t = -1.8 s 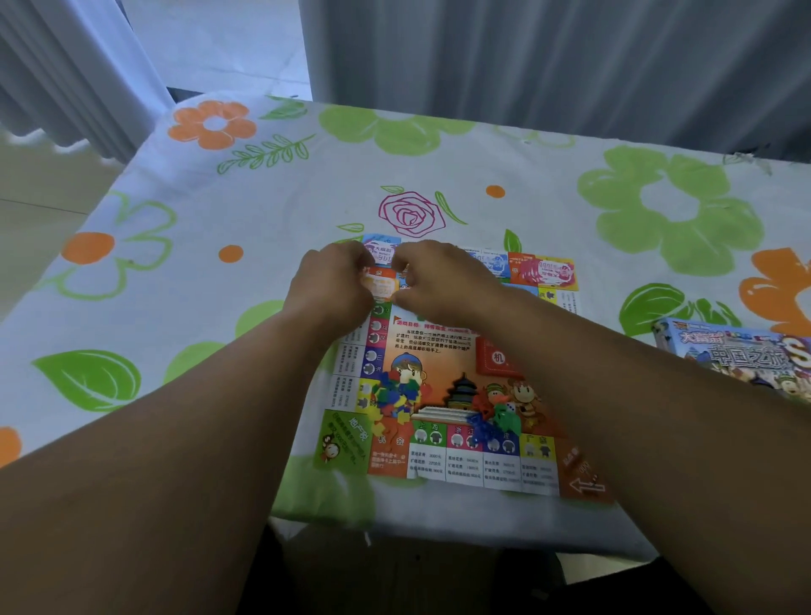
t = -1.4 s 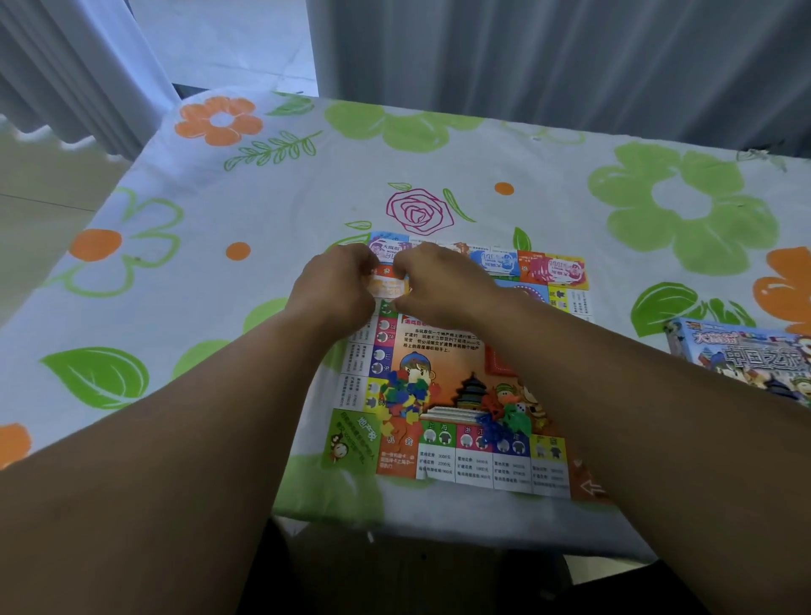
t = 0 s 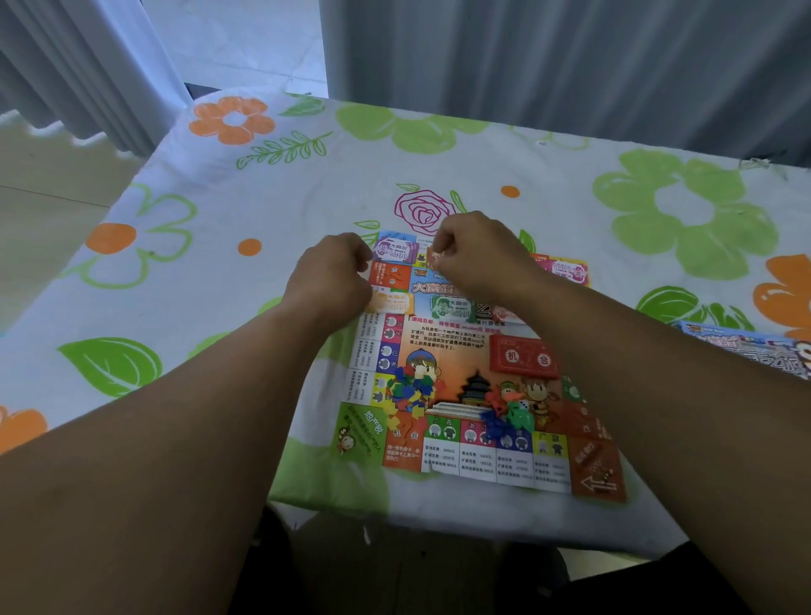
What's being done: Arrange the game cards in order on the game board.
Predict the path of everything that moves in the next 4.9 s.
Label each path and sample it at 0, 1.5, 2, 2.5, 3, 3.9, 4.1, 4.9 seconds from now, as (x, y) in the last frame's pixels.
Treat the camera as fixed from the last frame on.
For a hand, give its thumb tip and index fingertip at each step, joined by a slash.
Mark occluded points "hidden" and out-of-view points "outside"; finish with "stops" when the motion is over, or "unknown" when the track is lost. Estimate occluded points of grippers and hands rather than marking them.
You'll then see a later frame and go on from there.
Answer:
left hand: (355, 280)/(368, 256) (377, 304)/(377, 262) (376, 305)/(380, 267) (379, 304)/(379, 270) (366, 270)/(367, 243) (387, 251)/(394, 206) stops
right hand: (444, 256)/(437, 254) (409, 309)/(407, 283) (410, 306)/(411, 294) (409, 305)/(407, 289) (433, 273)/(425, 262) (399, 254)/(409, 237) (401, 255)/(410, 240) (407, 258)/(416, 241)

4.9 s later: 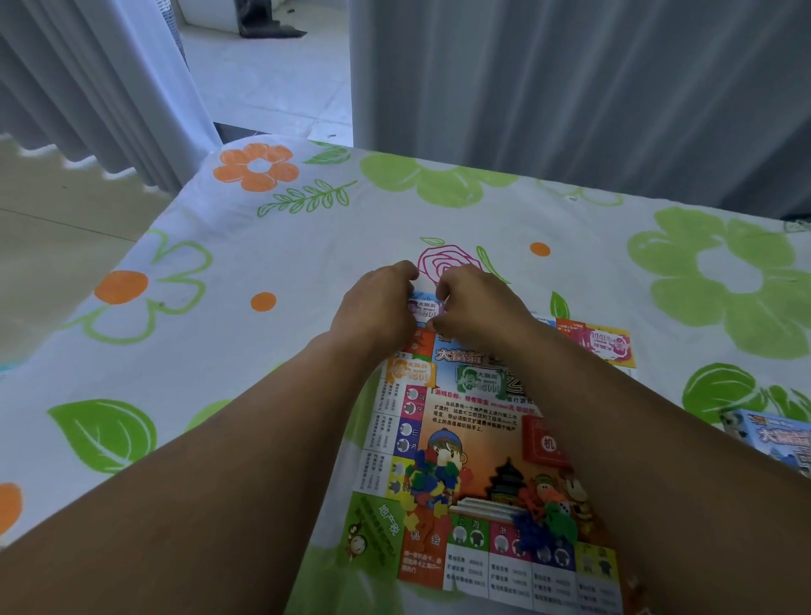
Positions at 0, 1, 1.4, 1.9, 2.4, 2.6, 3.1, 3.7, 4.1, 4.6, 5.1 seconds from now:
left hand: (412, 313)/(415, 266) (410, 310)/(413, 269) (407, 309)/(414, 270) (448, 317)/(451, 262) (462, 322)/(475, 276) (461, 317)/(476, 276) (460, 316)/(476, 279) stops
right hand: (429, 319)/(440, 301) (431, 317)/(440, 304) (467, 289)/(458, 281) (512, 316)/(499, 287) (495, 331)/(490, 292) (492, 332)/(492, 303) (491, 335)/(491, 300) (498, 335)/(493, 309) (496, 335)/(494, 304) (496, 336)/(498, 318) (497, 336)/(497, 313)

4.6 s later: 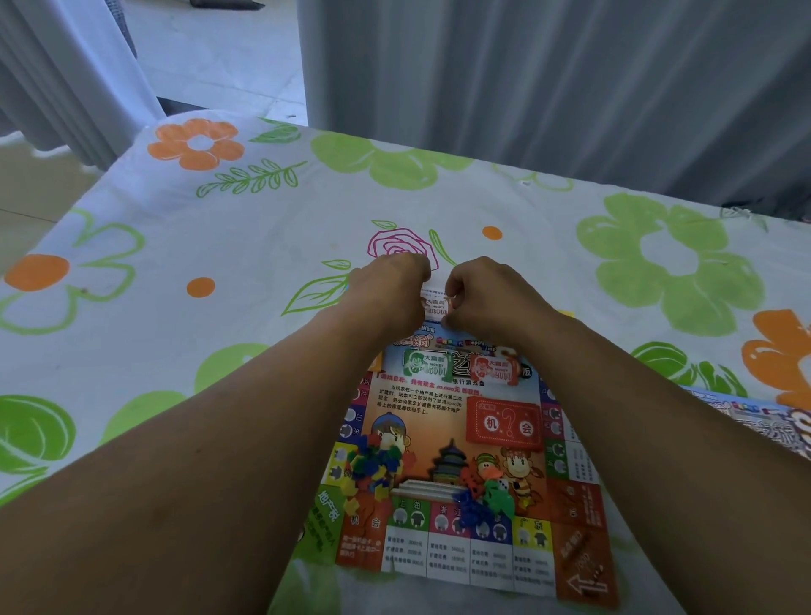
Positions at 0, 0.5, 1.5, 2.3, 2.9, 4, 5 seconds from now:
blue play money stack: (482, 316) (482, 316) (482, 316) (482, 316) (482, 316) (500, 314) (501, 316)
left hand: (409, 307)/(425, 271) (412, 305)/(426, 269) (410, 307)/(423, 272) (410, 310)/(422, 272) (406, 295)/(420, 245) (478, 318)/(491, 283) (480, 317)/(489, 285)
right hand: (445, 320)/(448, 302) (446, 320)/(446, 297) (450, 324)/(452, 307) (444, 322)/(444, 296) (462, 283)/(461, 263) (501, 333)/(498, 301) (504, 333)/(502, 309)

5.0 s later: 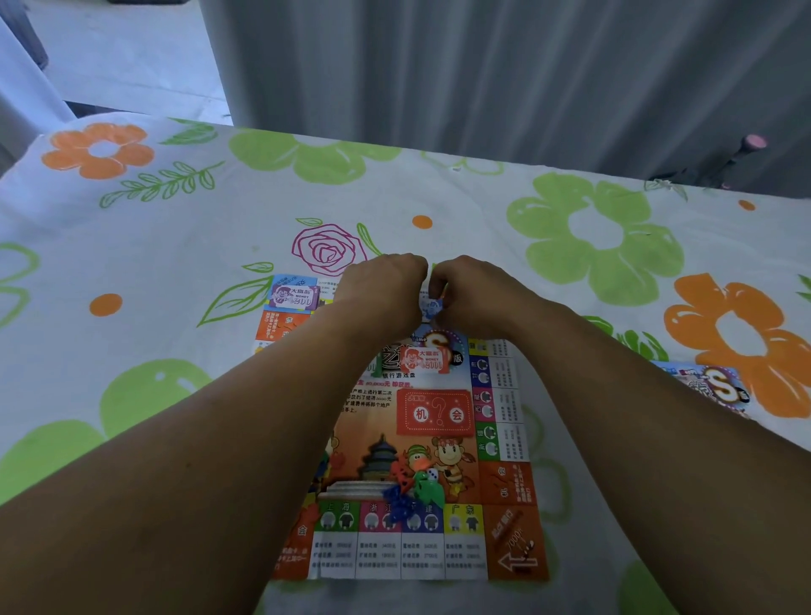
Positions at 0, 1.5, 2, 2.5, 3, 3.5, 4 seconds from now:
left hand: (409, 308)/(417, 275) (383, 267)/(396, 232) (452, 301)/(464, 262) (464, 313)/(462, 274) (462, 314)/(462, 277) (464, 308)/(474, 281) (472, 308)/(480, 282)
right hand: (435, 321)/(432, 298) (443, 286)/(441, 269) (491, 317)/(487, 290) (488, 328)/(490, 296) (486, 326)/(488, 300) (490, 318)/(483, 299) (492, 323)/(485, 303)

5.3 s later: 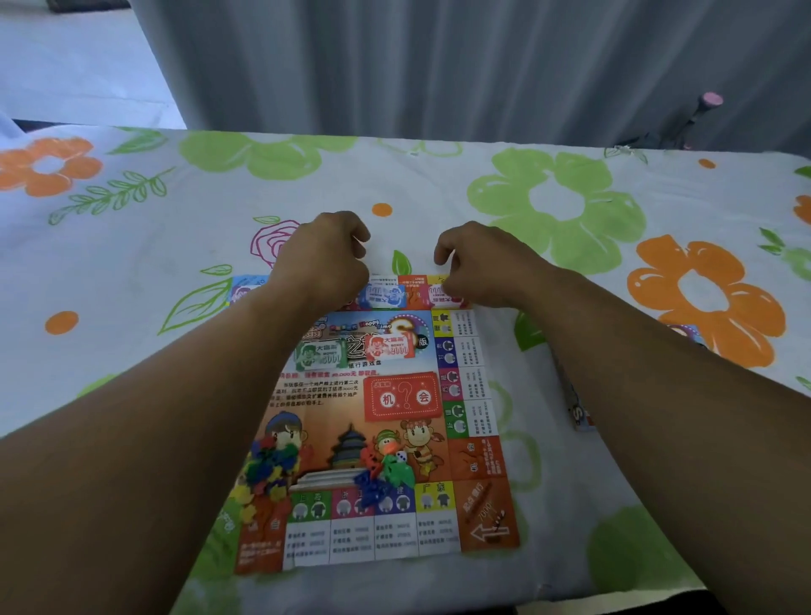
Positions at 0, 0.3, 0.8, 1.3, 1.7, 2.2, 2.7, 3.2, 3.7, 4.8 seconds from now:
left hand: (347, 273)/(367, 239) (406, 280)/(409, 252) (428, 268)/(413, 279) (397, 261)/(402, 268) (424, 299)/(425, 245) (425, 297)/(432, 253) (430, 296)/(433, 254) (430, 298)/(433, 256) (433, 295)/(434, 247) (367, 302)/(376, 260)
right hand: (450, 283)/(437, 263) (453, 302)/(454, 275) (450, 307)/(450, 281) (450, 306)/(450, 285) (450, 305)/(450, 284) (451, 306)/(452, 284) (452, 302)/(452, 282) (452, 301)/(452, 284) (455, 284)/(451, 258) (392, 307)/(391, 276)

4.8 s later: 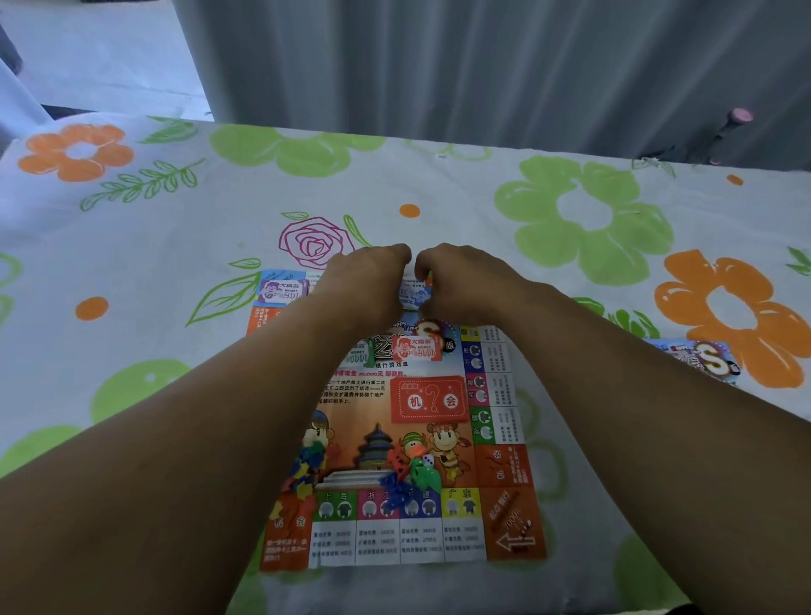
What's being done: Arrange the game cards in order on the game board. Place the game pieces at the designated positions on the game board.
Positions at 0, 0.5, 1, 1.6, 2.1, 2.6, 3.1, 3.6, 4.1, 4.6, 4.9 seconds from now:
left hand: (395, 302)/(405, 261) (393, 300)/(403, 260) (392, 299)/(403, 259) (396, 284)/(406, 232) (349, 246)/(349, 204) (261, 343)/(264, 269) (8, 459)/(99, 359) (234, 546)/(291, 448) (426, 529)/(420, 501) (379, 504)/(386, 461) (387, 519)/(399, 479)
right hand: (420, 309)/(419, 277) (422, 307)/(420, 277) (423, 308)/(419, 279) (422, 293)/(424, 261) (424, 290)/(429, 271) (386, 363)/(390, 337) (365, 516)/(390, 455) (434, 562)/(446, 518) (439, 483)/(448, 474) (442, 479)/(455, 450) (434, 479)/(450, 453)

